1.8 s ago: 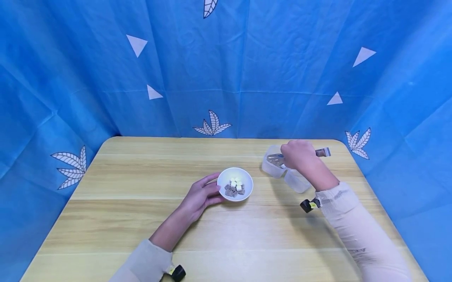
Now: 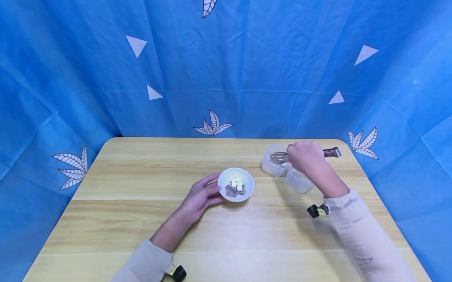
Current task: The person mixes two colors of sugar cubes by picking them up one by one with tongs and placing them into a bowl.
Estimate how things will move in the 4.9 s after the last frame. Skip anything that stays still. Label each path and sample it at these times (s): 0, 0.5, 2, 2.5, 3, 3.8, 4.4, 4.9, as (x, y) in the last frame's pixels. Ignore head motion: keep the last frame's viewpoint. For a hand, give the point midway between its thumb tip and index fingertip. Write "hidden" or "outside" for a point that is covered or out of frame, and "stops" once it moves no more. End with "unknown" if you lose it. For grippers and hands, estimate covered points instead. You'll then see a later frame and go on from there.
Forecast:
metal tongs: (305, 155) (311, 157) (302, 170) (302, 182) (296, 169) (291, 164) (313, 155) (303, 157)
right hand: (292, 158) (295, 159) (287, 175) (285, 188) (277, 174) (276, 166) (296, 157) (293, 155)

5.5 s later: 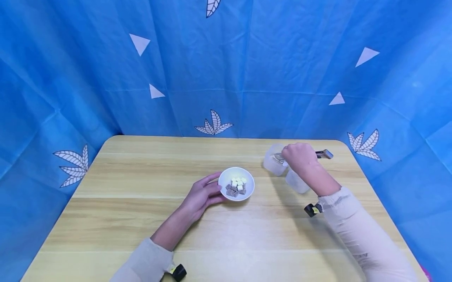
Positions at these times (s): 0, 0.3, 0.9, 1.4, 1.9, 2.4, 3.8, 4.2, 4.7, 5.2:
metal tongs: (303, 156) (308, 156) (295, 169) (287, 171) (314, 153) (302, 152) (308, 155) (309, 153) (316, 155) (286, 171)
right hand: (292, 155) (295, 155) (278, 171) (271, 173) (295, 157) (290, 155) (294, 159) (295, 156) (297, 157) (269, 175)

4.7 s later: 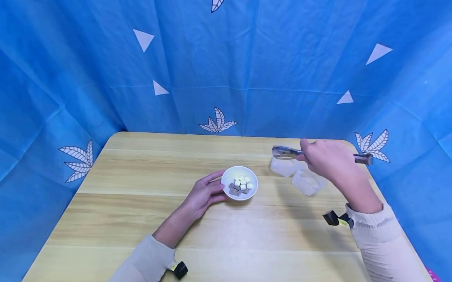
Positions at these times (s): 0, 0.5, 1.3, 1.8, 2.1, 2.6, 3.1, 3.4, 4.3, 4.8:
metal tongs: (322, 156) (290, 171) (287, 171) (324, 155) (328, 152) (316, 154) (308, 153) (309, 154) (308, 165) (287, 172)
right hand: (302, 157) (273, 175) (271, 175) (303, 155) (308, 156) (299, 160) (295, 160) (294, 161) (293, 166) (272, 174)

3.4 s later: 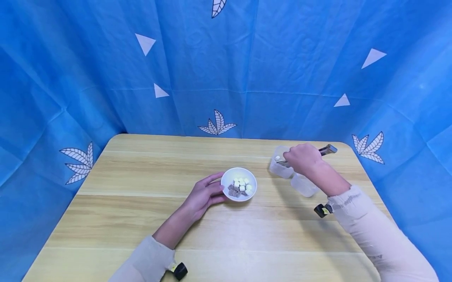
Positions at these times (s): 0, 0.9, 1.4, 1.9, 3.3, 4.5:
metal tongs: (307, 156) (306, 166) (286, 173) (314, 157) (300, 147) (318, 167)
white sugar cube: (278, 157) (278, 157) (278, 157) hidden hidden (268, 158)
right hand: (293, 162) (291, 167) (271, 175) (293, 162) (287, 154) (295, 168)

